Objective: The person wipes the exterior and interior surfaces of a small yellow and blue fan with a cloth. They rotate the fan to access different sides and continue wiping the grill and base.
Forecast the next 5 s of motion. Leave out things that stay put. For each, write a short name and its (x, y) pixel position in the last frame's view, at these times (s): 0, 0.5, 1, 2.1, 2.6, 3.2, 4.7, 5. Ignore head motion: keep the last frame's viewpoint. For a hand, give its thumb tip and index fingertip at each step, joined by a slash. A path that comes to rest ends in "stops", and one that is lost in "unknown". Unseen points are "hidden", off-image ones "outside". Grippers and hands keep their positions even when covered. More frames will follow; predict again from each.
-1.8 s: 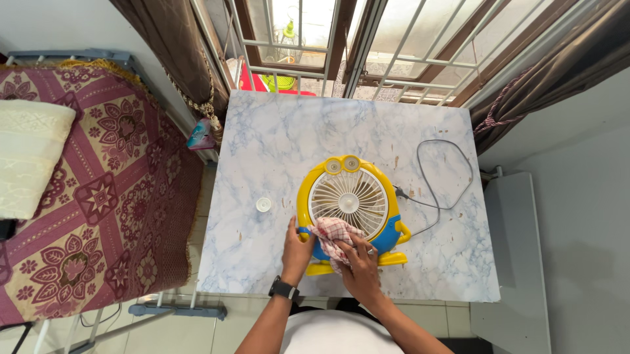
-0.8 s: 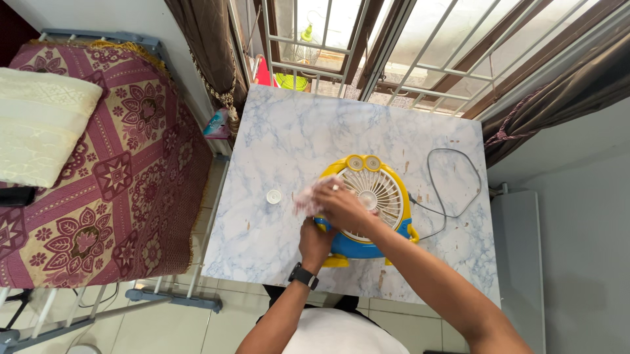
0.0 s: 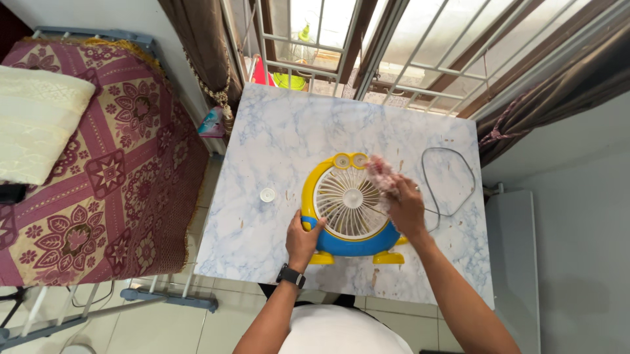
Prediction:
red and white checked cloth: (383, 179) (363, 229) (369, 232) (387, 224) (320, 234) (339, 224) (326, 208) (325, 208)
left hand: (326, 219)/(304, 209) (318, 218)/(305, 216) (314, 220)/(300, 217) (321, 202)/(306, 192) (316, 196)/(307, 189) (314, 196)/(305, 189) stops
right hand: (389, 196)/(388, 181) (368, 254)/(366, 232) (375, 260)/(375, 237) (375, 240)/(389, 222) (324, 255)/(323, 233) (334, 243)/(340, 224) (314, 234)/(323, 210) (314, 233)/(323, 210)

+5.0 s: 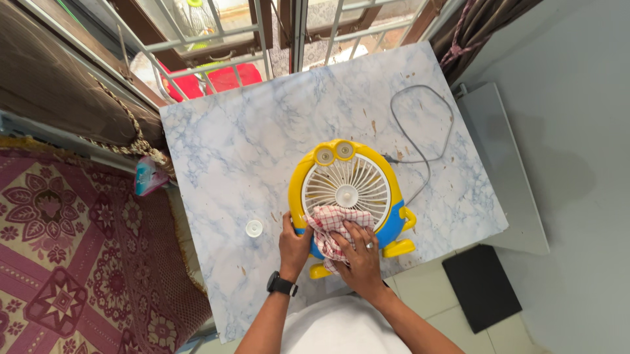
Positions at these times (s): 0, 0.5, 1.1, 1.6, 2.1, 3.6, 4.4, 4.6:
red and white checked cloth: (335, 229) (336, 229) (339, 228) (351, 219) (376, 205) (368, 166) (387, 218) (378, 189)
right hand: (334, 259)/(334, 234) (334, 258)/(334, 233) (345, 254)/(346, 229) (346, 242)/(356, 220) (370, 222)/(380, 202) (367, 174)/(373, 152) (391, 237)/(392, 210) (377, 203)/(382, 174)

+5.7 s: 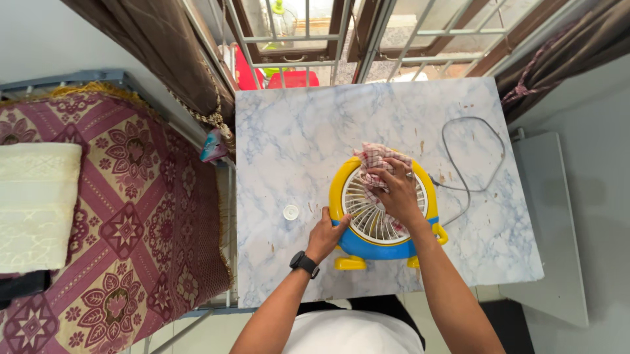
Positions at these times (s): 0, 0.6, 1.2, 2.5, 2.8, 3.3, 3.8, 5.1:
red and white checked cloth: (379, 165) (344, 192) (420, 195) (382, 238) (436, 211) (358, 209) (332, 193) (422, 224)
right hand: (369, 188)/(370, 170) (361, 210)/(343, 194) (417, 215)/(422, 192) (384, 260)/(383, 241) (428, 218)/(443, 197) (356, 228)/(350, 202) (332, 204)/(325, 185) (417, 234)/(423, 212)

